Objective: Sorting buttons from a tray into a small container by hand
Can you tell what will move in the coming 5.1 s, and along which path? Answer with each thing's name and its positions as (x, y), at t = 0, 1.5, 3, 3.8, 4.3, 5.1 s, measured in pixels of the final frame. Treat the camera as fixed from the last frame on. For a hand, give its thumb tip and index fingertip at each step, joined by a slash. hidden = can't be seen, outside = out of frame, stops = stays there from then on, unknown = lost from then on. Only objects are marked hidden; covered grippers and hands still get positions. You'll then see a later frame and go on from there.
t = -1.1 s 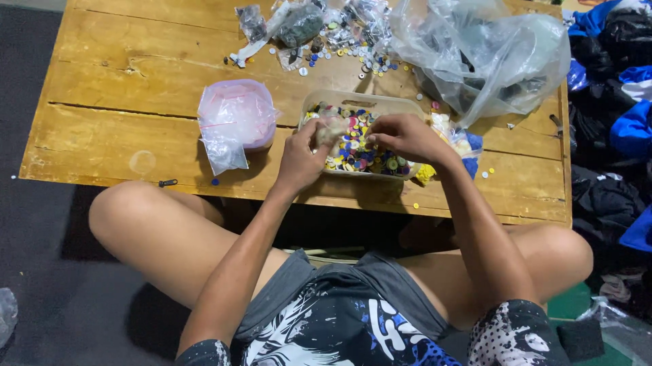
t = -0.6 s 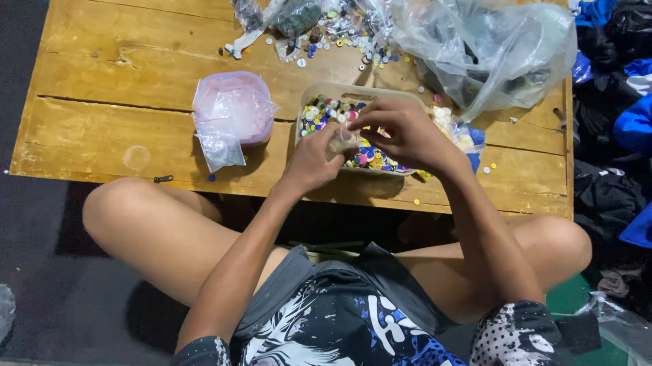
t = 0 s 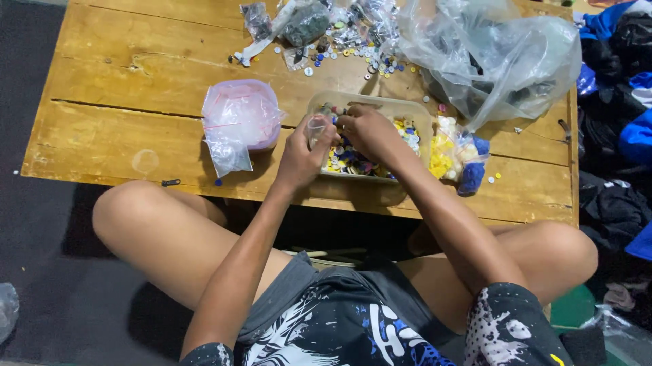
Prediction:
small clear plastic bag of cream buttons: (318, 130) (345, 150) (335, 139) (335, 141) (343, 149) (342, 149)
left hand: (334, 128)/(331, 131) (368, 161)/(354, 140) (341, 146)/(336, 127) (346, 144)/(338, 140) (353, 154)/(350, 146) (353, 156)/(347, 142)
right hand: (342, 133)/(337, 125) (380, 128)/(367, 120) (396, 140)/(371, 117) (384, 144)/(377, 132) (382, 135)/(374, 124) (376, 129)/(373, 119)

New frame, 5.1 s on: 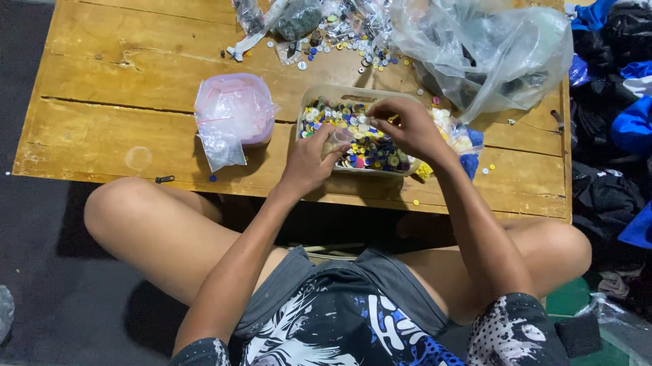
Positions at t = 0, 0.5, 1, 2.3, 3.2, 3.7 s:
left hand: (349, 149)/(342, 135) (340, 159)/(347, 129) (349, 159)/(350, 127) (344, 152)/(339, 127) (350, 153)/(341, 136) (350, 157)/(347, 140)
right hand: (371, 122)/(368, 112) (362, 130)/(352, 122) (364, 139)/(351, 128) (374, 127)/(355, 113) (373, 123)/(368, 119) (354, 132)/(345, 121)

